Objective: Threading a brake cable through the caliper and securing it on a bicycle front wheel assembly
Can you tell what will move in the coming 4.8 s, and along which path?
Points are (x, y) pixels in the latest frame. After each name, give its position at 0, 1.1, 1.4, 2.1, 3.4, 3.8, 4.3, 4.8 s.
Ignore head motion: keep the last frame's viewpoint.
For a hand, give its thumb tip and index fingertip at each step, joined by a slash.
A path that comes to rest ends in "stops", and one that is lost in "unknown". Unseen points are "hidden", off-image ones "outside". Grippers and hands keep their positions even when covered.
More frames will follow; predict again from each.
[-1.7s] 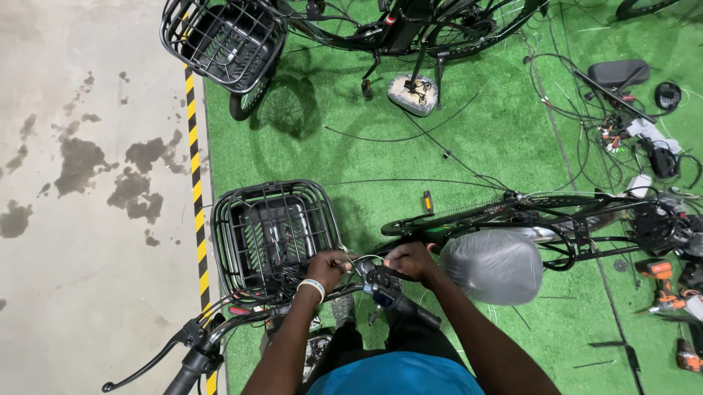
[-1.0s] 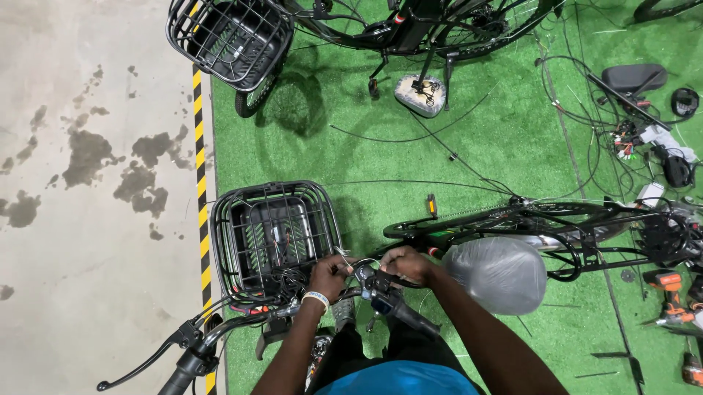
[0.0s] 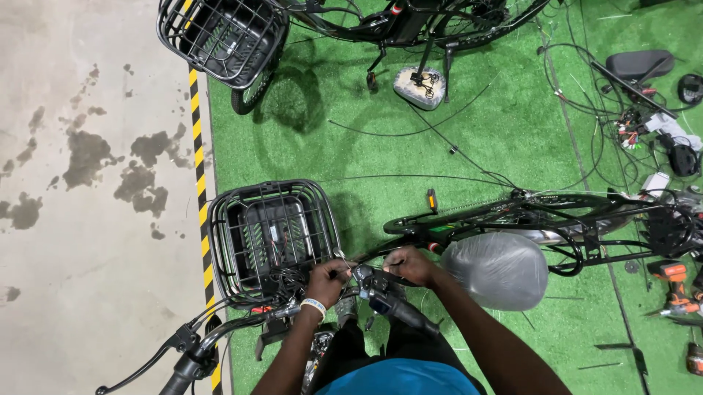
right hand: (384, 272)/(381, 268) (380, 271)/(377, 269) (380, 273)/(376, 273) (380, 276)/(374, 277) (376, 256)/(371, 257) (372, 271)/(370, 273) (373, 273)/(372, 277) (381, 271)/(372, 271)

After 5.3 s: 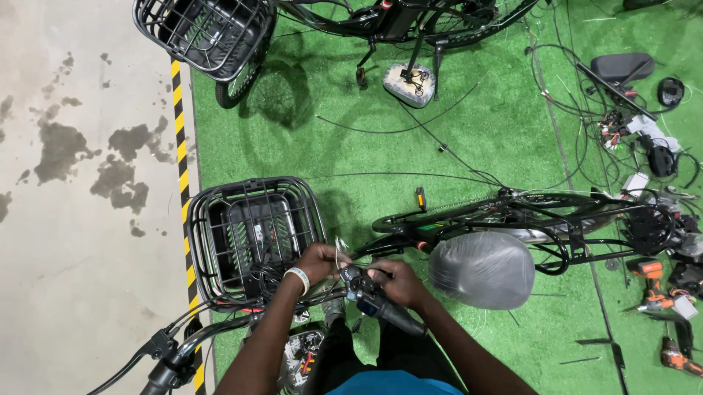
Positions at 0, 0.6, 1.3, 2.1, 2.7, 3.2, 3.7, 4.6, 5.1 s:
coiled silver brake cable: (341, 251) (334, 248) (326, 259) stops
left hand: (343, 266)/(349, 262) (344, 264)/(344, 260) (305, 272)/(307, 262) (237, 361)/(228, 356) (243, 328)/(233, 324) (241, 304)/(242, 299) (227, 363)/(237, 346) (249, 337)/(247, 327) (248, 325)/(248, 316)
right hand: (370, 274)/(363, 270) (383, 276)/(374, 271) (356, 327)/(366, 283) (303, 308)/(305, 289) (279, 292)/(278, 286) (252, 309)/(251, 301) (255, 349)/(246, 336) (241, 356)/(236, 344) (253, 357)/(263, 355)

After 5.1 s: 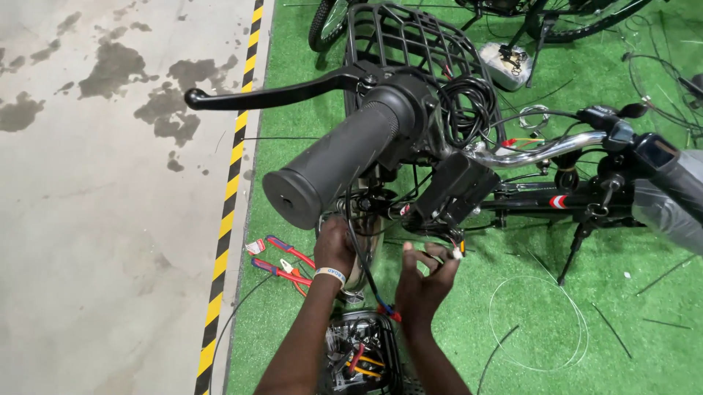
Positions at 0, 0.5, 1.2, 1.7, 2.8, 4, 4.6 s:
thin brake cable with black housing: (351, 228) (341, 213) (329, 222) (317, 243) (306, 270) (327, 235) (325, 240)
left hand: (354, 240)/(357, 225) (337, 221)/(334, 197) (327, 224)/(330, 204) (314, 243)/(312, 230) (310, 269)/(314, 259) (324, 237)/(325, 231) (319, 240)/(321, 235)
right hand: (405, 246)/(423, 245) (376, 240)/(373, 243) (360, 245)/(353, 241) (327, 261)/(330, 254) (299, 287)/(301, 285) (333, 244)/(330, 243) (332, 252)/(330, 250)

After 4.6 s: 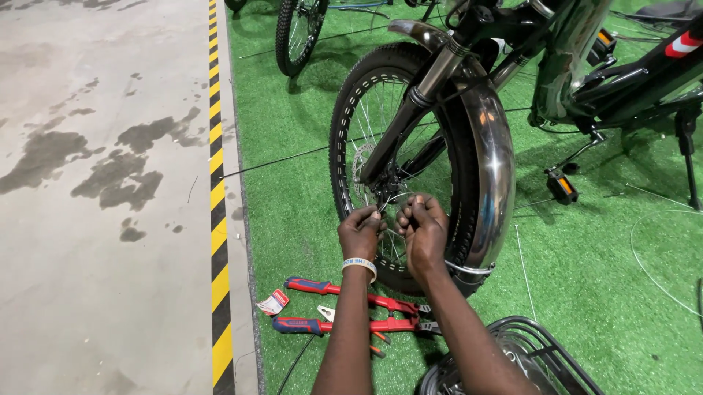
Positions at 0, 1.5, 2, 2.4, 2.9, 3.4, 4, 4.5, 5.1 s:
thin brake cable with black housing: (391, 199) (370, 218) (365, 209) (359, 200) (368, 205) (365, 204) stops
black wire basket with parts tray: (507, 366) (507, 366) (507, 366) (507, 366) outside outside outside stops
yellow-handled pliers: outside outside outside outside outside outside outside (444, 387) (430, 382)
left hand: (378, 214)/(377, 206) (328, 241)/(327, 242) (363, 220)/(347, 201) (381, 227)/(374, 211) (383, 240)/(375, 206) (381, 243)/(374, 210) (389, 247)/(373, 209) (408, 253)/(388, 224) (406, 242)/(402, 231)
right hand: (417, 197)/(411, 200) (397, 232)/(397, 211) (391, 236)/(395, 216) (408, 360)/(406, 344) outside (394, 351)/(394, 344) (422, 365)/(421, 363) outside/(434, 381) outside/(457, 387)

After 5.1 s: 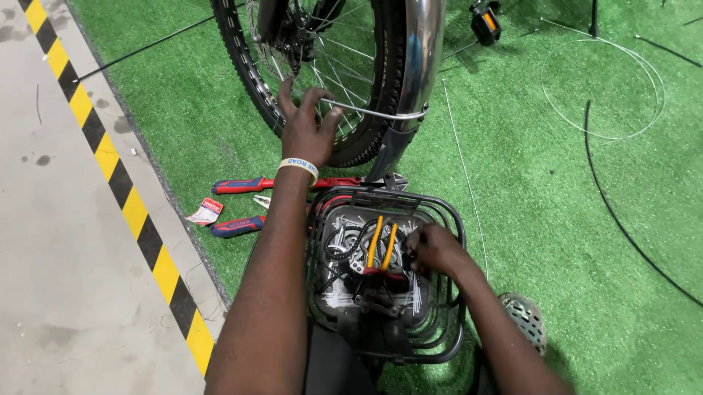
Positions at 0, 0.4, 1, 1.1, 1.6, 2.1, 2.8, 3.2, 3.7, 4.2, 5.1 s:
thin brake cable with black housing: (281, 75) (278, 74) (278, 72) (277, 70) (274, 59) (285, 57) (283, 51) (285, 51) (285, 50) (283, 48) (286, 72)
small silver wrench: hidden hidden (391, 220) (364, 186) (314, 88) (303, 99) (312, 94) (318, 91) (303, 101) (299, 194) hidden
left hand: (340, 108)/(333, 95) (335, 109)/(325, 94) (303, 98)/(287, 79) (302, 96)/(289, 79) (284, 77)/(279, 60) (290, 60)/(287, 52) (291, 51)/(278, 57) (292, 51)/(275, 53) (295, 52)/(281, 56) (294, 49)/(280, 54) (300, 74)/(283, 59)
right hand: (409, 247)/(408, 239) (392, 242)/(397, 247) (396, 233)/(397, 228) (371, 202)/(373, 202) (295, 82)/(293, 85) (293, 85)/(286, 100) (282, 118)/(289, 110) (308, 80)/(302, 81) (311, 81)/(303, 88) (306, 140)/(303, 137) (391, 223)/(393, 226)

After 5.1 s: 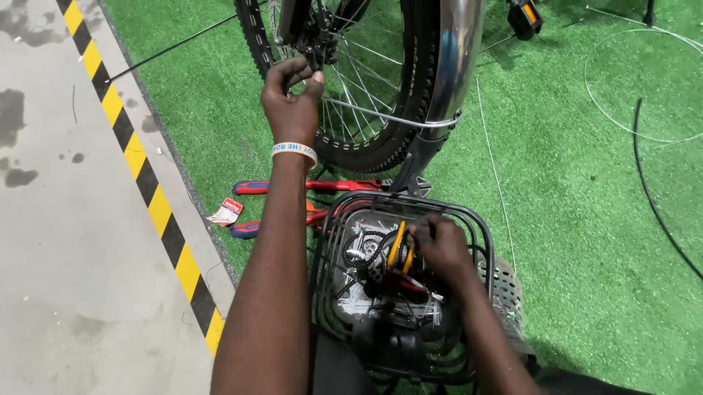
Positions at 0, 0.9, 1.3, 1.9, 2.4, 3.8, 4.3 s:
thin brake cable with black housing: (305, 75) (310, 69) (313, 72) (302, 69) (302, 69) (302, 69) (304, 50)
folding hex key multi-tool: hidden hidden hidden (346, 154) (337, 150) (329, 127) (336, 114)
yellow-handled pliers: (400, 250) (430, 251) stops
left hand: (320, 76)/(302, 61) (339, 66)/(303, 57) (334, 67)/(306, 55) (344, 104)/(347, 122) (273, 102)/(288, 109) (311, 102)/(314, 93) (317, 51)/(314, 56)
right hand: (412, 232)/(414, 235) (395, 315)/(398, 314) (382, 303)/(378, 302) (356, 146)/(346, 144) (349, 156)/(342, 138) (322, 146)/(328, 138) (324, 111)/(325, 104)

